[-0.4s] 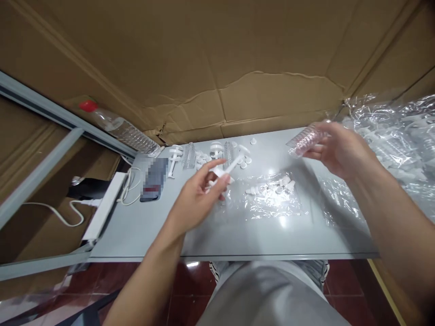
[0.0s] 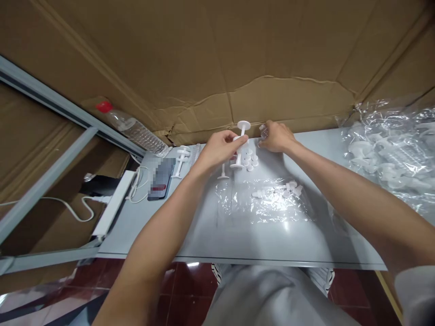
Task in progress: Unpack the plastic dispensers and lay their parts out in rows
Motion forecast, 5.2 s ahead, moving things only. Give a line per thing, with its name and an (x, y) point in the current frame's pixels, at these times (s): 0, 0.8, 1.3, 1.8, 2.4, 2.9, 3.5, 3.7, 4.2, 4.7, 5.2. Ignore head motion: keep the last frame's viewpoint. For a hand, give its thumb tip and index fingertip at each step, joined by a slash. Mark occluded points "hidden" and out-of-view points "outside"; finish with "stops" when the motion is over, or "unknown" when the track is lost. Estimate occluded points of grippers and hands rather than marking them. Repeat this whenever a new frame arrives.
clear dispenser barrel: (264, 134) (269, 134) (284, 148) (272, 152) (271, 155) (271, 153) (279, 158) (278, 158) (274, 154) (270, 154) (270, 155)
white dispenser plunger: (241, 143) (253, 144) (263, 153) (256, 158) (258, 161) (257, 159) (257, 155) stops
left hand: (249, 137)/(240, 145) (263, 136)/(251, 144) (268, 143)/(259, 149) (268, 144)/(259, 151) (265, 151)/(260, 148) (264, 148)/(257, 146) (226, 176)/(223, 176) (218, 186)/(215, 185) (219, 187)/(218, 187) stops
right hand: (262, 146)/(264, 134) (269, 145)/(267, 137) (272, 148)/(279, 148) (268, 155)/(279, 147) (267, 155)/(277, 150) (266, 153)/(277, 148) (276, 156)/(285, 150) (274, 158)/(283, 154) (271, 160)/(278, 151) (265, 156)/(275, 153) (264, 153)/(275, 155)

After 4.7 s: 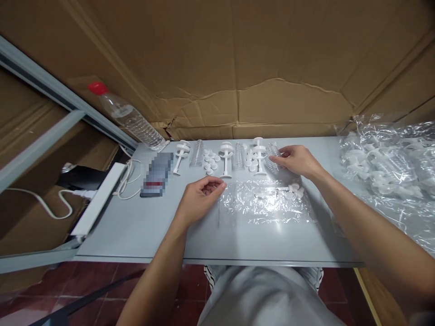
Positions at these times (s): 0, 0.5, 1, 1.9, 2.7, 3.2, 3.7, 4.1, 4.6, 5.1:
clear dispenser barrel: (274, 156) (274, 156) (275, 156) (275, 154) (278, 150) (279, 152) (276, 152) (275, 151) (276, 151) (283, 154)
left hand: (226, 185)/(223, 186) (226, 186)/(223, 186) (250, 161)/(250, 159) (263, 148)/(264, 143) (264, 148)/(265, 144) (263, 148)/(263, 142) (258, 144)/(260, 141) (259, 143)/(260, 140) (249, 157)/(249, 156) (224, 198)/(222, 199)
right hand: (270, 158)/(278, 155) (269, 155)/(278, 157) (270, 156)/(279, 153) (274, 149)/(280, 149) (273, 145)/(278, 148) (274, 140)/(277, 139) (271, 142)/(276, 144) (271, 140)/(276, 143) (276, 134)/(279, 146) (278, 140)/(286, 152)

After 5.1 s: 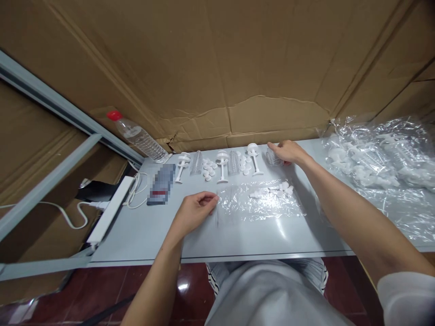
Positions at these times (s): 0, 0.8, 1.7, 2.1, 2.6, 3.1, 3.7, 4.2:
clear dispenser barrel: (273, 157) (265, 156) (266, 158) (265, 161) (258, 152) (255, 159) stops
white dispenser plunger: (255, 158) (255, 158) (254, 156) (251, 149) (273, 151) (262, 154) stops
left hand: (220, 198)/(219, 201) (222, 201)/(221, 204) (255, 175)/(258, 175) (256, 162)/(257, 165) (275, 164)/(276, 166) (258, 169)/(257, 161) (253, 169)/(256, 159) (246, 171)/(245, 161)
right hand: (267, 145)/(276, 155) (262, 153)/(271, 156) (263, 158)/(271, 161) (260, 158)/(268, 161) (269, 149)/(274, 158) (265, 158)/(267, 164) (265, 159)/(265, 161) (269, 156)/(274, 166)

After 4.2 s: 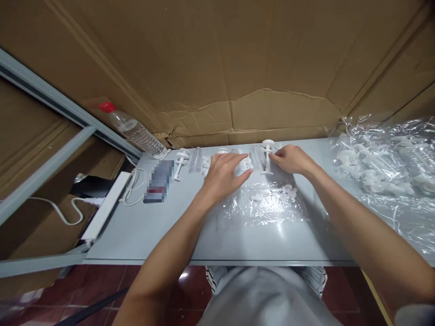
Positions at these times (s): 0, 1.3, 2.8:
clear plastic bag: (264, 203) (263, 207) (271, 189)
left hand: (247, 172)/(247, 161) (251, 214)/(256, 212) (244, 203)/(247, 198)
right hand: (272, 157)/(278, 167) (282, 209)/(277, 196) (298, 178)/(302, 166)

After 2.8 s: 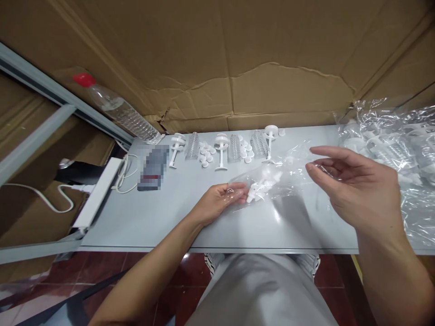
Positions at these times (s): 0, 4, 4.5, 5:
clear plastic bag: (273, 177) (371, 198) stops
left hand: (245, 192)/(247, 186) (251, 193)/(256, 187) (265, 158)/(267, 155) (279, 146)/(281, 143)

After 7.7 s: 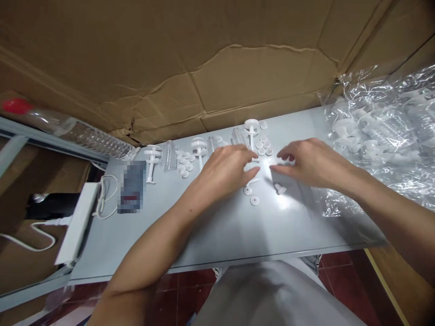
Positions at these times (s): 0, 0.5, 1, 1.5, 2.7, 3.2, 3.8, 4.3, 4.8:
clear plastic bag: (364, 192) (364, 192) (364, 192) (364, 192) (364, 192) (364, 192) (360, 199) (354, 204) (359, 220)
bunch of empty clear bags: (384, 192) (384, 192) (384, 192) (384, 192) (384, 192) (384, 192) (363, 199) (354, 202) (361, 219)
white nozzle tip: (280, 189) (281, 175) (276, 158) (271, 157) hidden hidden hidden hidden hidden
long white nozzle tip: (253, 181) (258, 177) (268, 158) (263, 158) hidden hidden hidden hidden hidden
white nozzle tip: (247, 190) (247, 190) (247, 190) (246, 190) (263, 157) (263, 157) hidden hidden hidden
left hand: (255, 167)/(257, 161) (254, 179)/(254, 186) (266, 159)/(268, 159) (245, 193)/(252, 186) (264, 130)/(269, 127) (308, 215)/(293, 186) (306, 193)/(292, 188) (304, 213)/(284, 194) (303, 212)/(269, 175)
right hand: (274, 166)/(279, 162) (284, 177)/(281, 179) (281, 160)/(278, 159) (258, 198)/(263, 192) (292, 147)/(291, 141) (344, 225)/(344, 207) (400, 219)/(412, 202) (376, 208)/(405, 188) (390, 227)/(401, 198)

